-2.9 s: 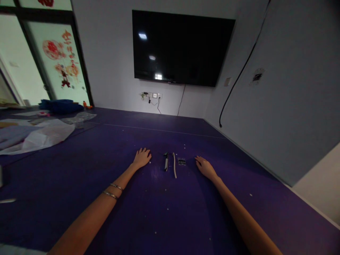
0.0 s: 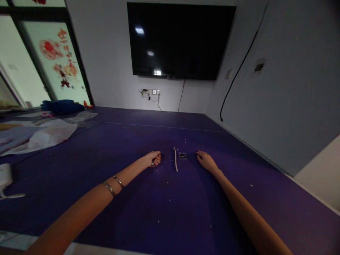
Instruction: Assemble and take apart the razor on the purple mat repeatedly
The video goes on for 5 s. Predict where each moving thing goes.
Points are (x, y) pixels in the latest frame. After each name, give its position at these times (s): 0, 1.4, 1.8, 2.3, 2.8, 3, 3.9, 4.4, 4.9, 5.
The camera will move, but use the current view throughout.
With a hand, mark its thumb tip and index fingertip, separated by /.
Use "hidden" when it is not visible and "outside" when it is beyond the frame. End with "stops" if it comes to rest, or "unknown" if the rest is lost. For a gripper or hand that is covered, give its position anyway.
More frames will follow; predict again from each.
black and silver razor handle: (157, 158) (170, 146) (170, 146) (172, 147) stops
white toothbrush: (176, 159) (176, 159) (176, 159) (176, 158) (193, 136) (190, 136) (187, 140) (188, 142) (189, 140) (189, 143)
left hand: (160, 153)/(159, 155) (172, 141)/(173, 142) (174, 143)/(172, 143) (175, 145)/(172, 144) (177, 148)/(175, 147) stops
right hand: (198, 156)/(195, 153) (198, 156)/(195, 152) (196, 152)/(196, 151) (173, 161)/(177, 163) (197, 139)/(196, 144) (199, 139)/(195, 140) (196, 141)/(194, 141) stops

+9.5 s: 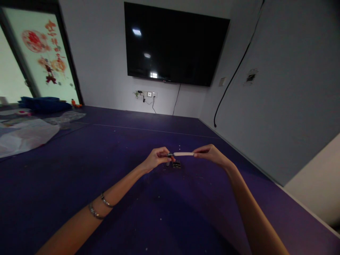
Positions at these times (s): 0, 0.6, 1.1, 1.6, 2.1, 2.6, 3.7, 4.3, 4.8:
white toothbrush: (186, 154) (184, 153) (183, 154) (181, 152) (184, 150) (182, 136) (178, 162) stops
left hand: (172, 160)/(170, 157) (172, 161)/(170, 158) (172, 161)/(170, 158) (173, 161)/(170, 158) (173, 161)/(170, 159) (168, 152)/(167, 152) stops
right hand: (195, 155)/(192, 154) (193, 155)/(190, 153) (193, 155)/(190, 154) (191, 154)/(189, 153) (194, 152)/(191, 151) (187, 147)/(183, 143) (180, 173)/(177, 171) (179, 175)/(177, 173) (178, 175)/(176, 173)

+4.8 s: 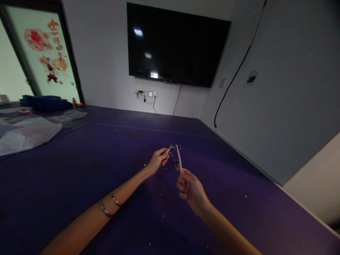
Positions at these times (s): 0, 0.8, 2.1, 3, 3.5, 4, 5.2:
right hand: (180, 173)/(178, 171) (178, 171)/(177, 170) (178, 174)/(177, 173) (177, 175)/(177, 173) (177, 173)/(177, 171) (177, 176)/(176, 174) (176, 179)/(176, 178)

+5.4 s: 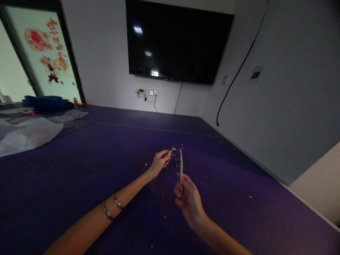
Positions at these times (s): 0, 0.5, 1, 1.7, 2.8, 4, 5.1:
black and silver razor handle: (168, 155) (166, 154) (167, 153) (170, 156) (172, 157) (172, 158) (175, 159)
white toothbrush: (181, 166) (190, 155) (197, 142) (190, 154) (189, 155) stops
left hand: (172, 154)/(173, 157) (168, 151)/(170, 155) (168, 149)/(171, 154) (169, 151)/(170, 160) (172, 153)/(174, 163) (173, 153)/(174, 164) (177, 160)/(174, 167)
right hand: (179, 178)/(179, 178) (189, 164)/(185, 168) (201, 145)/(199, 156) (196, 152)/(201, 163) (194, 154)/(197, 165) (194, 155)/(196, 165) (193, 155)/(194, 165)

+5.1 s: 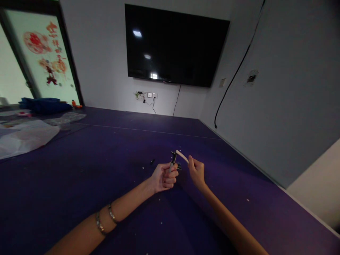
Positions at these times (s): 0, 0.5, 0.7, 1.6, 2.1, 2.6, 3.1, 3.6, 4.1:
black and silver razor handle: (172, 162) (171, 162) (169, 161) (168, 160) (166, 159) (167, 161) stops
white toothbrush: (184, 158) (185, 159) (189, 152) (188, 151) (185, 154) (182, 156) (180, 164) (180, 162) (183, 163)
left hand: (174, 164)/(170, 170) (173, 163)/(170, 170) (170, 160)/(170, 167) (171, 160)/(174, 161) (169, 160)/(169, 164) (171, 162)/(172, 162) (172, 163)/(170, 166) stops
right hand: (190, 158)/(192, 169) (192, 159)/(194, 169) (194, 155)/(193, 166) (193, 150)/(199, 162) (191, 151)/(198, 164) (190, 152)/(197, 164) (188, 155)/(196, 167) (189, 154)/(198, 166) (192, 156)/(202, 168)

